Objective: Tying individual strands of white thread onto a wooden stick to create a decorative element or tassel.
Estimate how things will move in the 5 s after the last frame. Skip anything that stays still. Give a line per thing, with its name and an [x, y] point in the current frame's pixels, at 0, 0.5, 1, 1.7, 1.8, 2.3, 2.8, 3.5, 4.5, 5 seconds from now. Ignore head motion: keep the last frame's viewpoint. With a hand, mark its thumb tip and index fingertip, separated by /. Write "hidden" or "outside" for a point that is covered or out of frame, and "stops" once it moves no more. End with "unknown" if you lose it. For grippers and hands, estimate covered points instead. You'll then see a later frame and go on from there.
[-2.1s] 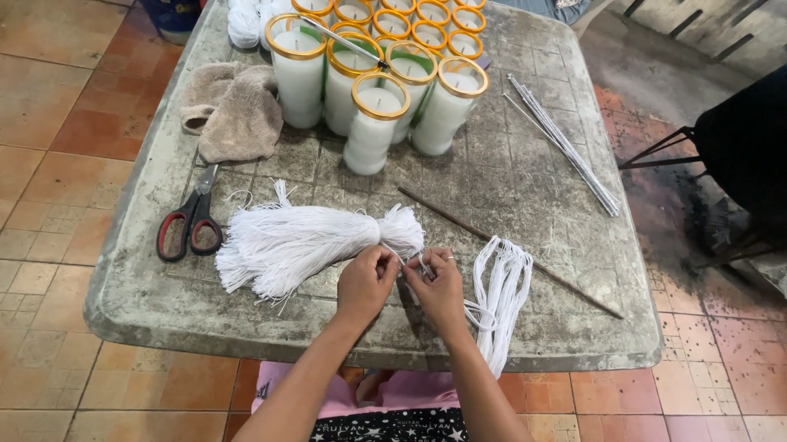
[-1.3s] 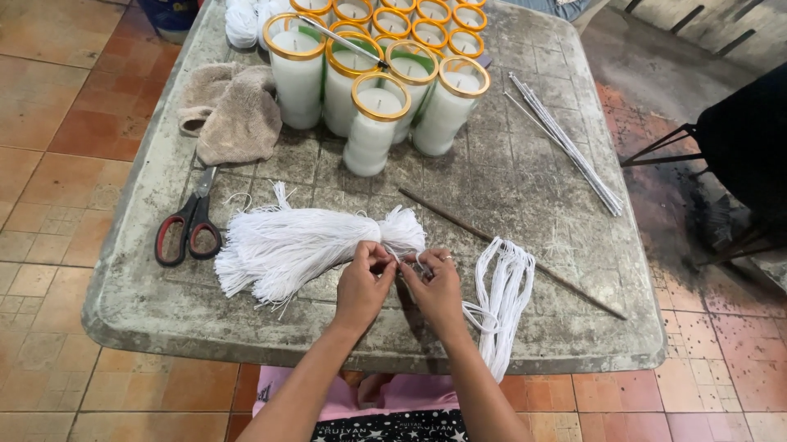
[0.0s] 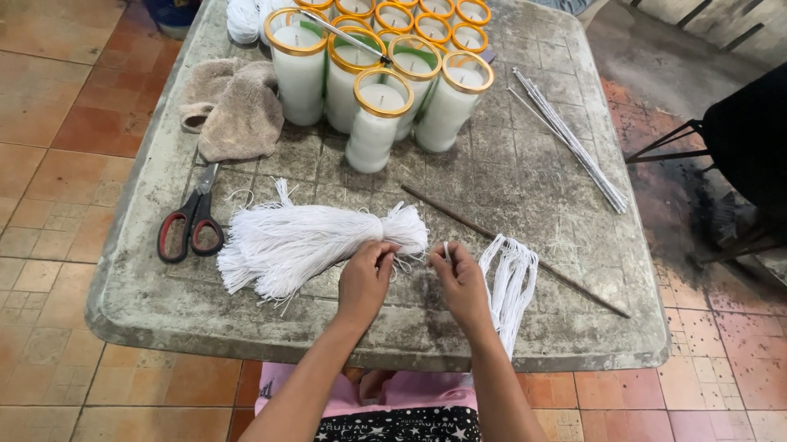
small bunch of knotted white threads: [446, 252] [466, 291] [487, 333] [466, 314] [463, 313] [472, 305] [474, 307] [418, 350] [425, 353] [485, 351]
white thread strand: [416, 255] [426, 272] [437, 290] [373, 298] [373, 298] [365, 294] [370, 293] [382, 298] [413, 283] [428, 282]
left hand: [391, 255]/[396, 251] [389, 244]/[393, 235] [398, 310]/[410, 323] [358, 314]/[350, 311] [359, 308]/[351, 309] [324, 299]/[315, 301] [330, 310]/[322, 310] [381, 297]/[380, 297] [403, 308]/[401, 287] [374, 297]/[365, 300]

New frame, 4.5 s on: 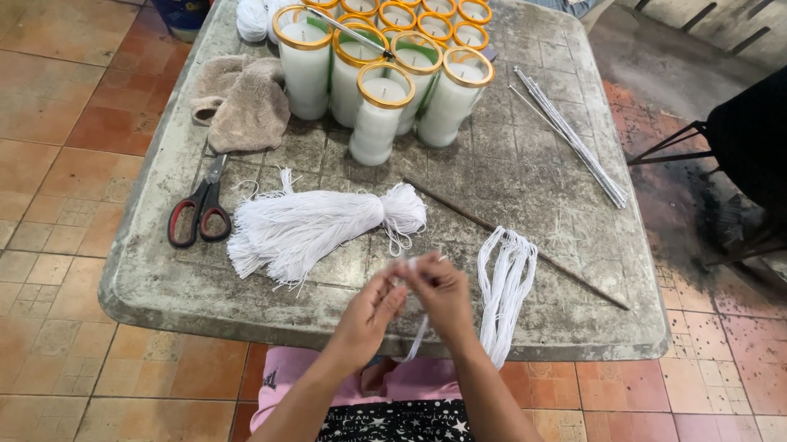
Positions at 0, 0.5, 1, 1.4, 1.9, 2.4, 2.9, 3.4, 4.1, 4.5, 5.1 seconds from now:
small bunch of knotted white threads: [421, 331] [479, 331] [432, 329] [407, 324] [409, 328] [411, 321] [420, 316] stops
white thread strand: [409, 264] [424, 264] [394, 278] [359, 299] [404, 281] [409, 268] [403, 272] [399, 274] [426, 262] [418, 274] [403, 282]
left hand: [399, 286]/[398, 269] [372, 277]/[363, 280] [387, 301]/[396, 302] [388, 291]/[388, 278] [411, 294]/[406, 288] [400, 269]/[396, 275] [400, 279]/[393, 276] [419, 283]/[425, 276] [427, 302]/[419, 299] [415, 275]/[408, 275] [415, 286]/[415, 274]
right hand: [407, 269]/[404, 276] [484, 250]/[491, 246] [391, 270]/[384, 260] [406, 290]/[403, 282] [411, 266]/[410, 268] [415, 274]/[429, 263] [412, 270]/[414, 262] [422, 275]/[415, 271] [424, 268]/[429, 267] [418, 289]/[421, 286] [428, 271]/[425, 281]

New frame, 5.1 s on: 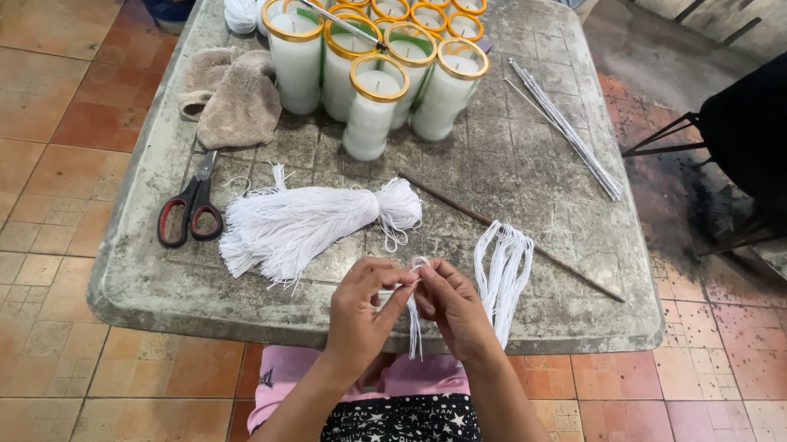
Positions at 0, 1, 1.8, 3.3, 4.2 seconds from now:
left hand: [412, 289]/[412, 277] [396, 278]/[392, 278] [390, 279]/[382, 277] [402, 293]/[396, 290] [411, 286]/[406, 287]
right hand: [425, 272]/[422, 283] [424, 272]/[411, 284] [455, 265]/[423, 265] [415, 281]/[404, 266] [445, 242]/[407, 239]

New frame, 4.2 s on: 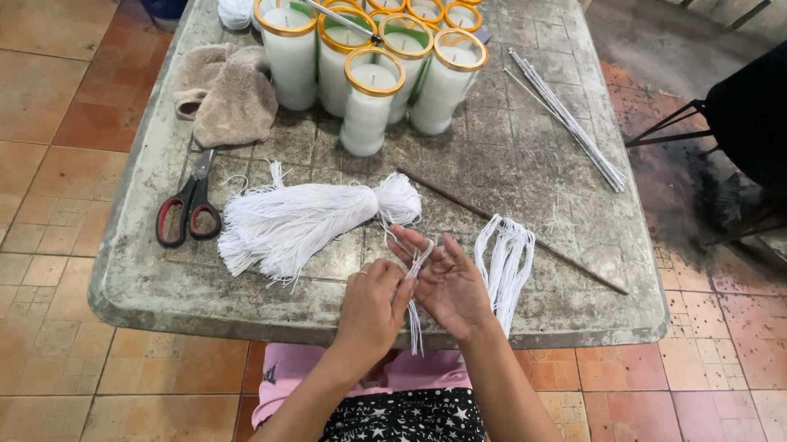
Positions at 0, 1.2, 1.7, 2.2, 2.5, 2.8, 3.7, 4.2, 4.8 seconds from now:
small bunch of knotted white threads: [413, 301] [471, 273] [443, 224] [482, 346] [477, 307] [486, 309] [458, 297] [459, 295] [435, 301]
white thread strand: hidden hidden [416, 223] [449, 284] [444, 259] [415, 270] [366, 283] [360, 281] [332, 281]
left hand: [411, 282]/[406, 282] [404, 212]/[408, 208] [395, 208]/[404, 203] [389, 207]/[398, 197] [416, 261]/[437, 247] [356, 277]/[364, 268] [353, 284]/[346, 286] [328, 287]/[323, 289] [327, 292]/[320, 294]
right hand: [445, 237]/[406, 234] [417, 219]/[425, 222] [425, 238]/[428, 241] [549, 362]/[542, 374] [462, 259]/[473, 260] [494, 251]/[504, 252] [374, 279]/[387, 276] [375, 271]/[386, 256] [338, 289]/[344, 276]

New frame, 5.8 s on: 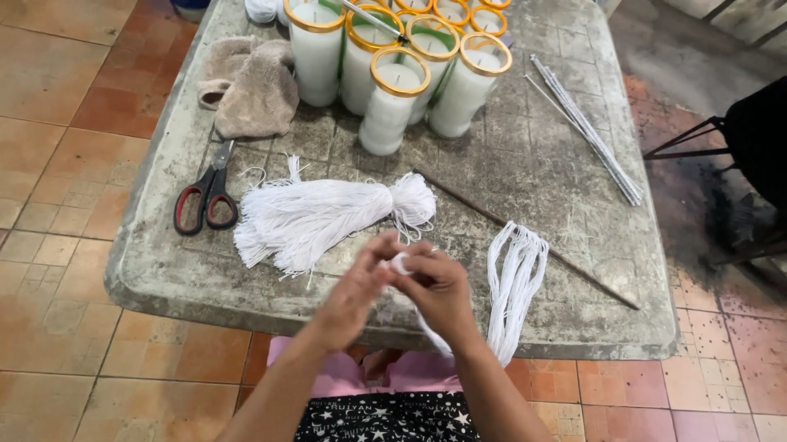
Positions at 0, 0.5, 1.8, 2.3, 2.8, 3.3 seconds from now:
small bunch of knotted white threads: [428, 329] [500, 314] [464, 332] [454, 326] stops
white thread strand: [400, 263] [428, 251] [387, 290] [429, 272] [423, 271] [417, 275]
left hand: [393, 272]/[403, 262] [361, 264]/[363, 269] [418, 282]/[418, 265] [429, 281]/[421, 283] [420, 281]/[422, 277] [403, 264]/[405, 271]
right hand: [386, 280]/[394, 271] [530, 242]/[532, 247] [424, 280]/[424, 274] [428, 270]/[431, 269] [426, 281]/[423, 277] [429, 276]/[427, 283]

